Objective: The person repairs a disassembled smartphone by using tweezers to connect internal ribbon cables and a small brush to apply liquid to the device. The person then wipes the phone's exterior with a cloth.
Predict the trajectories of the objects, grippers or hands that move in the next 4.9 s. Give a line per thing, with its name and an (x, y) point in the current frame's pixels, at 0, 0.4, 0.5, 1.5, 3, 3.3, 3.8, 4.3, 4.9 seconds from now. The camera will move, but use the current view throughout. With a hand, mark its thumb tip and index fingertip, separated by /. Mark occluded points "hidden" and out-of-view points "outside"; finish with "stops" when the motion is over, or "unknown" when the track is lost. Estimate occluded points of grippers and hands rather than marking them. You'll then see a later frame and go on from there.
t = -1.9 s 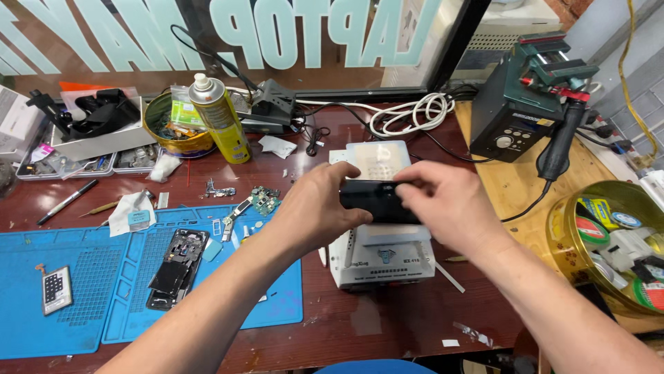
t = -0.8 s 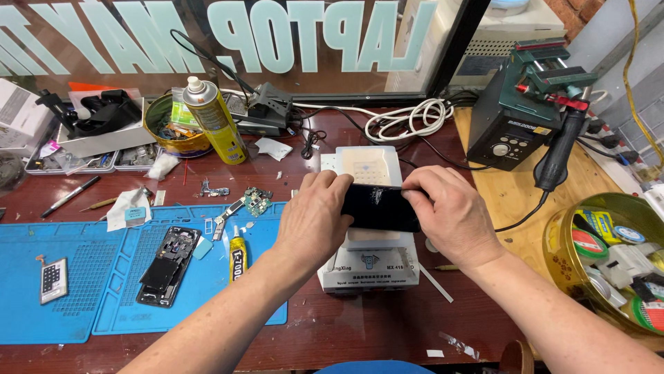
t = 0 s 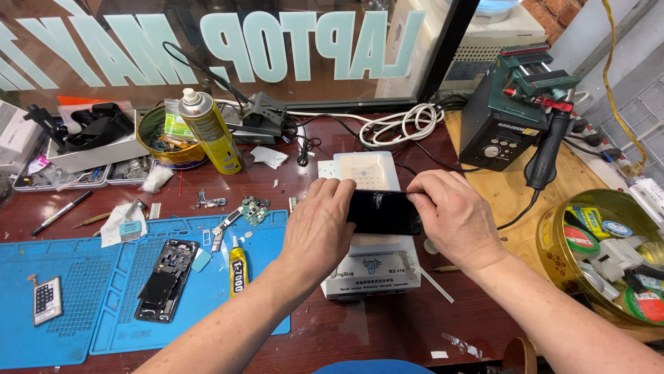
black smartphone: (382, 212) (383, 211) (383, 212) (380, 215) (372, 195) (377, 199) (378, 201) (374, 203) (387, 205)
left hand: (347, 226)/(351, 189) (349, 225)/(347, 192) (349, 225)/(346, 191) (361, 244)/(334, 212) (330, 170)/(339, 174) (335, 167)/(340, 172) (361, 182)/(351, 181) (320, 155)/(316, 141) (369, 195)/(366, 193)
right hand: (414, 197)/(415, 191) (411, 193)/(414, 188) (409, 191)/(412, 186) (400, 192)/(399, 185) (403, 184)/(406, 175) (402, 184)/(405, 179) (408, 192)/(409, 184) (406, 198)/(410, 188) (403, 194)/(406, 184)

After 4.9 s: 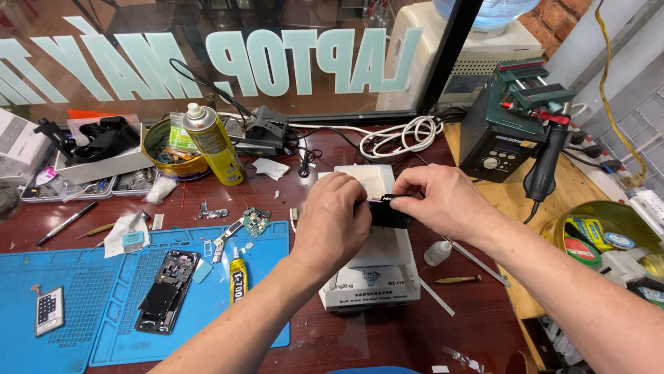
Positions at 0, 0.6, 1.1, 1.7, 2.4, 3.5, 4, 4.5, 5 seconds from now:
black smartphone: (380, 214) (377, 212) (378, 211) (359, 203) (368, 198) (377, 222) (380, 229) (385, 224) (387, 224)
razor blade: (389, 197) (384, 195) (381, 194) (373, 176) (400, 197) stops
small clear squeeze bottle: (437, 252) (437, 252) (437, 252) (437, 252) (441, 248) (437, 211) (438, 218) (443, 214) (448, 210)
left hand: (362, 203)/(359, 202) (360, 199)/(358, 199) (355, 200)/(356, 177) (322, 203)/(310, 187) (336, 184)/(325, 158) (334, 215)/(328, 199) (335, 212)/(318, 188) (341, 211)/(325, 186) (359, 241)/(357, 178)
right hand: (396, 203)/(399, 193) (390, 203)/(393, 198) (386, 200)/(392, 192) (380, 180)/(377, 172) (434, 258)/(444, 229) (430, 214)/(427, 214) (429, 219)/(427, 219) (436, 214)/(434, 216) (443, 222)/(443, 195)

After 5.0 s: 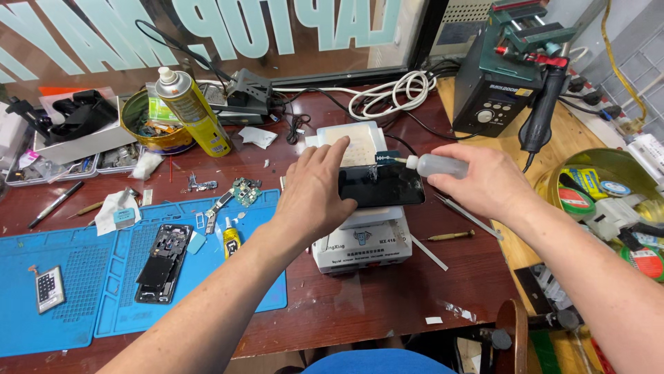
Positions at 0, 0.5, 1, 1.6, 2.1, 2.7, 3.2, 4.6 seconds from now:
black smartphone: (376, 186) (376, 185) (377, 183) (374, 187) (374, 189) (370, 170) (360, 170) (358, 175)
razor blade: (387, 157) (387, 157) (387, 157) (387, 157) (387, 157) (387, 157) hidden (368, 154)
small clear squeeze bottle: (438, 166) (437, 162) (454, 138) (433, 197) (423, 200) stops
left hand: (347, 205)/(342, 139) (349, 209)/(348, 141) (356, 196)/(338, 142) (330, 188)/(311, 152) (318, 180)/(320, 184) (328, 143)/(320, 155) (332, 144)/(321, 145) (321, 152)/(305, 148)
right hand: (434, 180)/(435, 153) (435, 174)/(435, 150) (451, 150)/(453, 139) (428, 210)/(439, 192) (424, 168)/(419, 176) (423, 165)/(421, 156) (392, 159)/(392, 155) (374, 160)/(381, 153)

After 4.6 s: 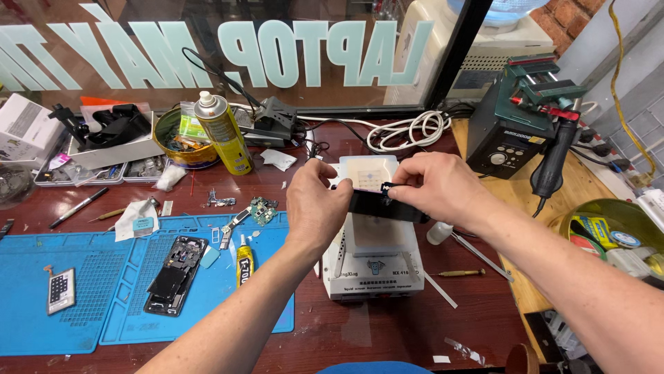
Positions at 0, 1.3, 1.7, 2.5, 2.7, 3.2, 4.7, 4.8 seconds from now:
black smartphone: (378, 206) (392, 209) (397, 209) (394, 208) (390, 207) (392, 205) (368, 201) (368, 197)
left hand: (345, 181)/(330, 176) (371, 196)/(380, 173) (372, 197)/(379, 181) (381, 190)/(373, 184) (372, 167)/(367, 165) (373, 180)/(377, 167) (281, 169)/(280, 159) (279, 175)/(275, 161)
right hand: (394, 193)/(401, 187) (393, 190)/(399, 186) (391, 194)/(398, 193) (410, 202)/(416, 195) (408, 200)/(415, 192) (406, 196)/(414, 188) (402, 195)/(407, 188) (400, 191)/(408, 184)

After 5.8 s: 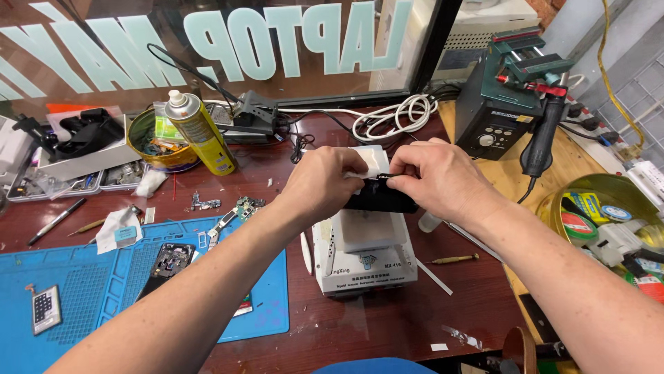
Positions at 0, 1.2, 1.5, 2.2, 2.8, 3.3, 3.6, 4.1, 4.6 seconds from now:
razor blade: (385, 177) (380, 171) (387, 171) (404, 170) (405, 174) (400, 170) hidden hidden hidden
small white wipe: (369, 162) (356, 184) (357, 183) (356, 186) (356, 187) (354, 186) (356, 189) (336, 185) (338, 182)
left hand: (358, 182)/(361, 171) (352, 179)/(361, 174) (352, 178)/(361, 173) (353, 180)/(360, 175) (352, 183)/(361, 177) (351, 181)/(358, 175) (349, 181)/(357, 174) (331, 183)/(333, 173) (331, 179)/(335, 169)
right hand: (393, 184)/(400, 174) (387, 178)/(389, 171) (407, 180)/(409, 175) (412, 179)/(416, 174) (413, 181)/(416, 171) (408, 176)/(411, 168) (414, 183)/(416, 181) (403, 184)/(406, 185) (394, 173)/(396, 169)

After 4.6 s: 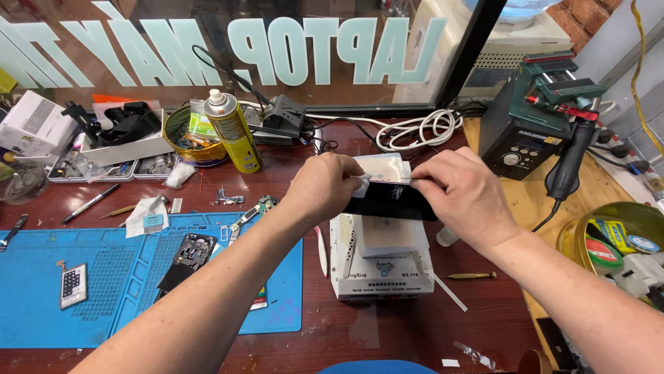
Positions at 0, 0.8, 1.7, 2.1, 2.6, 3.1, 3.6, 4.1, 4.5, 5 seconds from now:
razor blade: hidden hidden hidden (395, 179) (388, 184) (390, 180) (392, 176) (389, 175) (391, 171) (398, 154)
right hand: (418, 182)/(420, 178) (407, 187)/(409, 184) (403, 185)/(405, 180) (401, 188)/(406, 183) (395, 191)/(401, 186) (399, 191)/(400, 185) (396, 187)/(399, 178) (393, 184)/(398, 182) (395, 177)/(402, 177) (405, 156)/(401, 148)

